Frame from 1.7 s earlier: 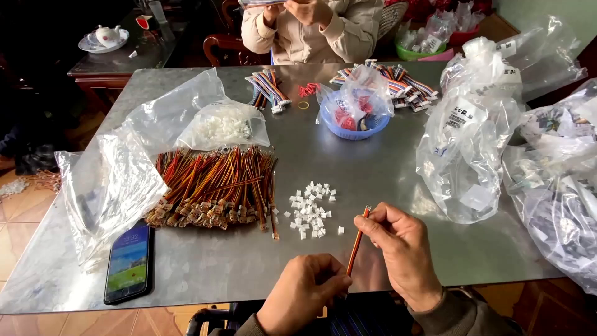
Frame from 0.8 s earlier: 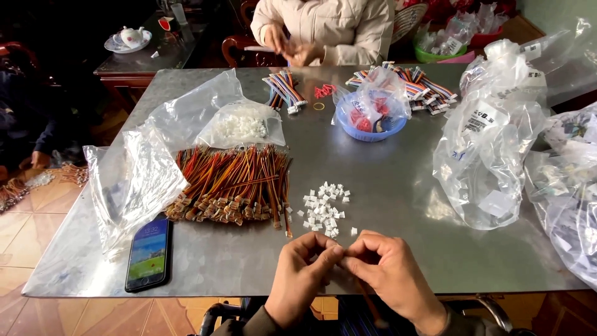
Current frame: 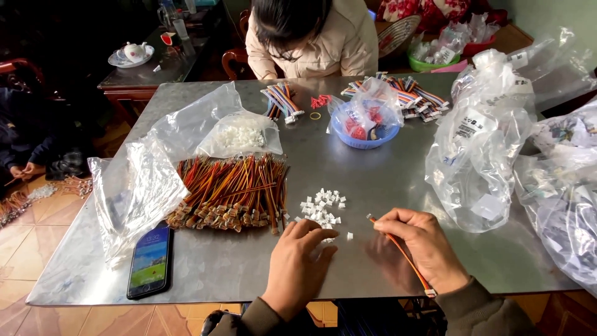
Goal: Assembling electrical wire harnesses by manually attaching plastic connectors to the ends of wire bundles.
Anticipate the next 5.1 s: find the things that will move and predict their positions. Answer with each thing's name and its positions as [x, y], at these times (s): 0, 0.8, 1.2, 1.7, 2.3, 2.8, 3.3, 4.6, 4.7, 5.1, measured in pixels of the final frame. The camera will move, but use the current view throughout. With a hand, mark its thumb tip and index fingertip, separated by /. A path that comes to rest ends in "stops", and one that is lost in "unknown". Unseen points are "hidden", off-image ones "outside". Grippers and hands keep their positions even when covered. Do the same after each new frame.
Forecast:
red-orange wire harness: [403, 252] [394, 261] [376, 265] [379, 267] [382, 271] [386, 275] [376, 274] [367, 269] stops
left hand: [333, 248]/[335, 235] [335, 249]/[331, 236] [329, 236]/[333, 233] [331, 238]/[338, 237] [334, 242]/[339, 241] [333, 247]/[342, 242] [331, 243]/[337, 240] stops
right hand: [377, 224]/[377, 233] [359, 234]/[364, 247] [346, 242]/[347, 251] [345, 248]/[346, 258] [346, 248]/[347, 263] [345, 252]/[352, 266] [342, 249]/[344, 264] [337, 243]/[340, 258] [335, 247]/[337, 259] [336, 248]/[338, 263]

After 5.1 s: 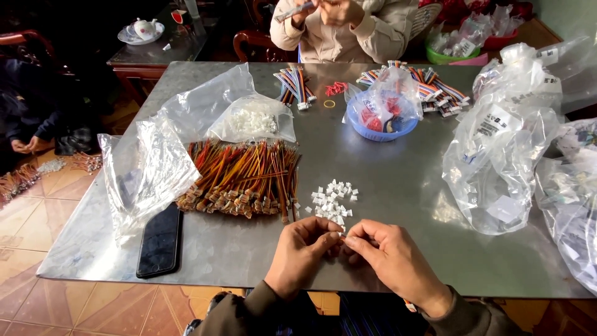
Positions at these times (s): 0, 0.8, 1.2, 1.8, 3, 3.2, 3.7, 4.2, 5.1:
red-orange wire harness: [375, 266] [443, 214] [446, 220] [452, 230] stops
red-orange wire harness: hidden hidden [222, 182] [373, 228] [362, 231] [362, 233] [366, 240] [360, 282] [367, 290]
small white plastic connector: [341, 235] [423, 199] stops
left hand: [339, 233]/[340, 236] [223, 182]/[227, 182] [229, 174]/[230, 174] [353, 266]/[350, 273] [351, 258]/[351, 266] [351, 259]/[350, 267] [356, 283]/[355, 289] [349, 263]/[343, 258] [341, 256]/[336, 266]
right hand: [345, 239]/[346, 254] [424, 210]/[421, 200] [408, 214]/[404, 206] [359, 235]/[360, 248] [348, 251]/[348, 256] [348, 251]/[352, 258] [361, 243]/[362, 244] [349, 263]/[359, 272] [345, 269]/[345, 276]

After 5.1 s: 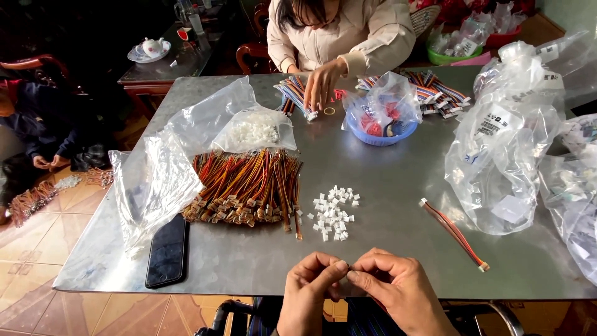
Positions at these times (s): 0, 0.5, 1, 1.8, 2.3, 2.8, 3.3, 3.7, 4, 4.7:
red-orange wire harness: [371, 297] [394, 268] [400, 268] [384, 275] [388, 277] [390, 284] [378, 282] [371, 282] [411, 236] [446, 219]
small white plastic connector: hidden hidden hidden [348, 253] [349, 253] [352, 256] [350, 254] [350, 255] [391, 210] [416, 188]
left hand: [344, 263]/[340, 273] [336, 245]/[313, 242] [334, 247]/[328, 246] [344, 249]/[350, 249] [346, 250]/[351, 250] [348, 256]/[355, 254] [347, 252]/[353, 252] [347, 253]/[352, 254] [325, 235]/[313, 229] [280, 225]/[284, 215]
right hand: [348, 276]/[349, 283] [370, 253]/[373, 265] [368, 252]/[372, 267] [358, 257]/[359, 269] [359, 257]/[361, 272] [364, 258]/[369, 273] [358, 256]/[361, 272] [354, 256]/[359, 272] [407, 217]/[397, 219] [398, 229]/[396, 226]

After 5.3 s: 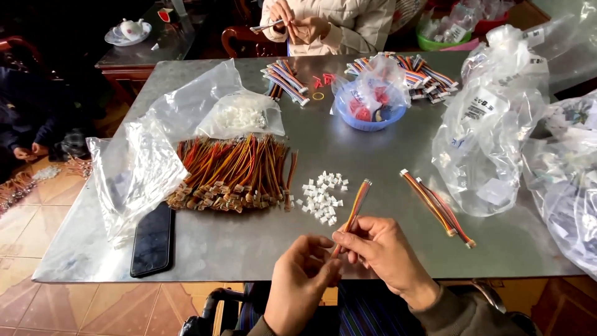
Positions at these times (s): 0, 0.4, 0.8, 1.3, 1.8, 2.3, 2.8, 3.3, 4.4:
red-orange wire harness: [351, 219] [338, 225] [363, 257] [354, 284] [367, 294] [364, 278] [381, 251] [382, 249] [374, 254]
left hand: [340, 261]/[332, 249] [343, 261]/[341, 271] [365, 302]/[359, 308] [339, 248]/[337, 256] [348, 256]/[335, 263] [335, 247]/[332, 256] [324, 222]/[319, 219] [323, 222]/[325, 216] [333, 232]/[340, 229]
right hand: [333, 236]/[339, 245] [333, 247]/[333, 253] [357, 231]/[360, 238] [341, 258]/[357, 272] [344, 267]/[363, 280] [341, 259]/[339, 265] [359, 240]/[361, 252] [360, 236]/[362, 248] [350, 240]/[351, 254]

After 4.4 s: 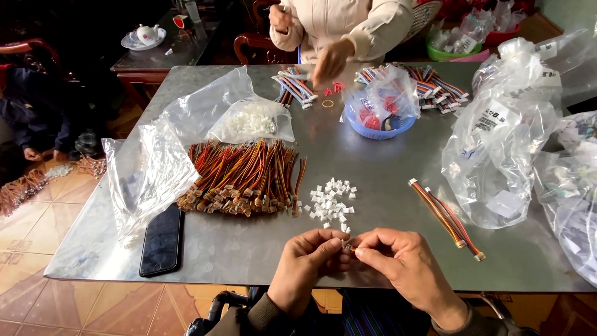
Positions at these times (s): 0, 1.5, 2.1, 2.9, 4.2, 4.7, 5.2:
red-orange wire harness: [382, 264] [382, 273] [384, 272] [378, 273] [455, 216] stops
red-orange wire harness: [299, 184] [299, 184] [299, 184] [299, 184] [319, 183] [371, 227] [368, 240]
small white plastic connector: [345, 245] [346, 249] [345, 250] [346, 251] [419, 189] stops
left hand: [340, 240]/[347, 238] [340, 245]/[348, 246] [343, 246]/[350, 247] [340, 249]/[349, 249] [303, 213]/[299, 225] [343, 259]/[349, 258] [362, 281]/[356, 287]
right hand: [358, 249]/[358, 263] [355, 254]/[358, 268] [351, 256]/[354, 268] [348, 253]/[351, 268] [374, 235]/[368, 229] [351, 238]/[347, 245] [363, 240]/[363, 244]

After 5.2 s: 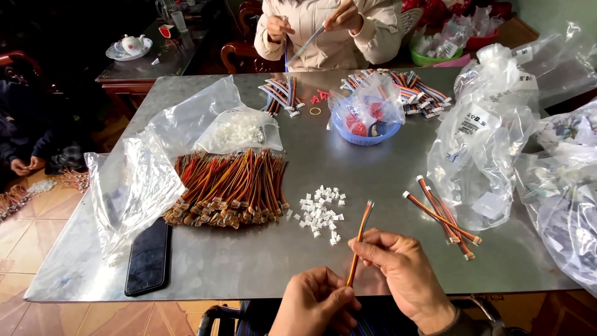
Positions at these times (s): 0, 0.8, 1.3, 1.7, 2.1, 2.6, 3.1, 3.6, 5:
red-orange wire harness: [357, 247] [349, 300] [361, 300] [390, 270] [386, 265] [387, 264] [376, 269] stops
left hand: [353, 289]/[347, 295] [339, 263]/[339, 269] [339, 258]/[331, 270] [337, 253]/[325, 244] [327, 246]/[321, 250] [339, 243]/[327, 239] [335, 259]/[335, 262] [330, 247]/[334, 244] [332, 249]/[339, 250]
right hand: [353, 247]/[353, 251] [339, 274]/[355, 290] [339, 272]/[343, 285] [364, 248]/[368, 261] [361, 251]/[365, 263] [363, 247]/[369, 260] [351, 253]/[351, 266] [350, 252]/[352, 264] [345, 254]/[348, 268]

